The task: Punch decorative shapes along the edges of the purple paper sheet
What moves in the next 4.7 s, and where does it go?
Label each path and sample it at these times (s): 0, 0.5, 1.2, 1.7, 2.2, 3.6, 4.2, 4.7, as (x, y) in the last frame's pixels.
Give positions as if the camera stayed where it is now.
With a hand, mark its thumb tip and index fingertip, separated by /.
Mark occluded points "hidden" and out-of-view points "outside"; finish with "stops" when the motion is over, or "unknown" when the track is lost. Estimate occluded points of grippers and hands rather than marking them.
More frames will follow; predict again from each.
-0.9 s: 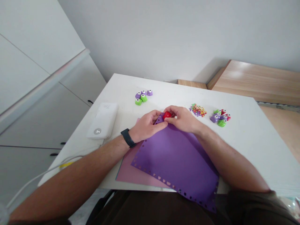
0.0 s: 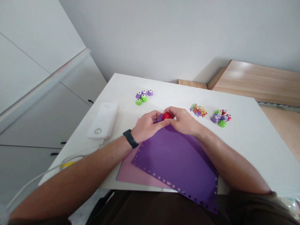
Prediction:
left hand: (170, 122)/(166, 119) (170, 123)/(164, 121) (170, 122)/(166, 118) (167, 121)/(167, 116) (167, 119)/(164, 118) stops
right hand: (169, 120)/(164, 118) (169, 121)/(164, 119) (168, 121)/(164, 117) (168, 118)/(165, 114) (168, 118)/(165, 115) (168, 115)/(165, 114) stops

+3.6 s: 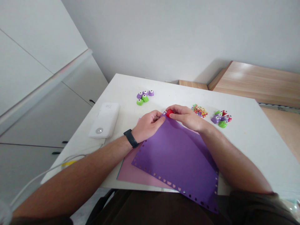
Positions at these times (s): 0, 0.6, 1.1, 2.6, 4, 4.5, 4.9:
red craft punch: (169, 114) (169, 114) (169, 114) (169, 115) (172, 112) (175, 112) (179, 113)
right hand: (169, 115)/(166, 114) (169, 114)/(166, 115) (169, 114)/(166, 114) (168, 114)/(166, 116) (172, 115)/(168, 112) (174, 112)/(170, 112) (171, 115)/(172, 119)

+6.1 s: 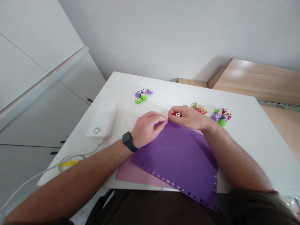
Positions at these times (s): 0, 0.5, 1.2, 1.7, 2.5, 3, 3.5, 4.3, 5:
red craft punch: (177, 114) (177, 115) (176, 113) (174, 114) (204, 107) (198, 107) (190, 108) (173, 115) (172, 117)
left hand: (165, 122)/(167, 123) (165, 123)/(167, 124) (168, 122)/(166, 118) (169, 122)/(166, 123) (166, 118)/(164, 118) (165, 116)/(163, 117) (164, 118)/(161, 115) (165, 121)/(161, 111) (164, 119)/(159, 111)
right hand: (170, 118)/(170, 121) (171, 119)/(170, 121) (167, 116)/(168, 119) (166, 116)/(166, 119) (200, 110)/(200, 111) (194, 110)/(195, 111) (184, 112)/(183, 111) (170, 121)/(167, 114) (170, 123)/(167, 115)

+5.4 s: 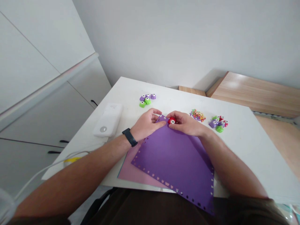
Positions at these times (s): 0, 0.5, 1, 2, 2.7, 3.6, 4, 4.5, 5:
purple paper sheet: (174, 159) (175, 146) (172, 147) (169, 154) (169, 155) (169, 155) (169, 155) stops
red craft punch: (172, 121) (183, 112) (191, 115) (188, 119) (188, 120) stops
left hand: (167, 122)/(162, 115) (161, 126)/(158, 125) (160, 114)/(155, 111) (160, 114)/(156, 113) (161, 115)/(157, 115) (162, 116)/(158, 115) (162, 116)/(158, 115) (163, 116)/(158, 116) (161, 115)/(157, 114)
right hand: (169, 126)/(167, 120) (178, 115)/(179, 109) (187, 116)/(188, 111) (189, 119)/(188, 115) (187, 122)/(187, 118) (187, 123)/(186, 119) (187, 123)/(186, 120) (186, 124)/(186, 121) (185, 125)/(186, 121)

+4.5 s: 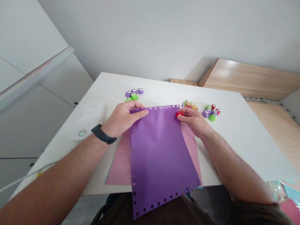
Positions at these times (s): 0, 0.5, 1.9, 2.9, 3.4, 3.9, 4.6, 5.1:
left hand: (150, 111)/(146, 111) (148, 110)/(145, 109) (181, 123)/(174, 116) (179, 123)/(174, 116) (180, 124)/(174, 115) (174, 114)/(170, 114) (172, 113)/(166, 116) (172, 113)/(166, 116)

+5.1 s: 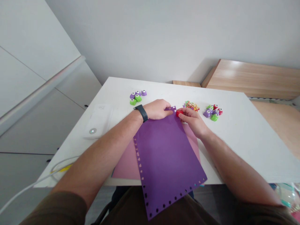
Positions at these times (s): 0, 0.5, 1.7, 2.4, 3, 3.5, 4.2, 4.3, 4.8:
red craft punch: (180, 114) (180, 114) (188, 115) (187, 115) (187, 116) (187, 115) (195, 110) (197, 109) (192, 109)
left hand: (173, 113)/(168, 116) (173, 113)/(168, 115) (174, 114)/(170, 116) (177, 115)/(177, 114) (179, 116)/(178, 115) (178, 118)/(178, 114) (178, 119)/(178, 112) (177, 118)/(177, 112) (174, 117)/(175, 110)
right hand: (178, 115)/(177, 113) (178, 114)/(178, 114) (180, 113)/(180, 115) (179, 112)/(180, 116) (178, 112)/(180, 118) (179, 112)/(181, 117) (187, 106)/(187, 109) (191, 107)/(190, 108) (186, 109)/(185, 106)

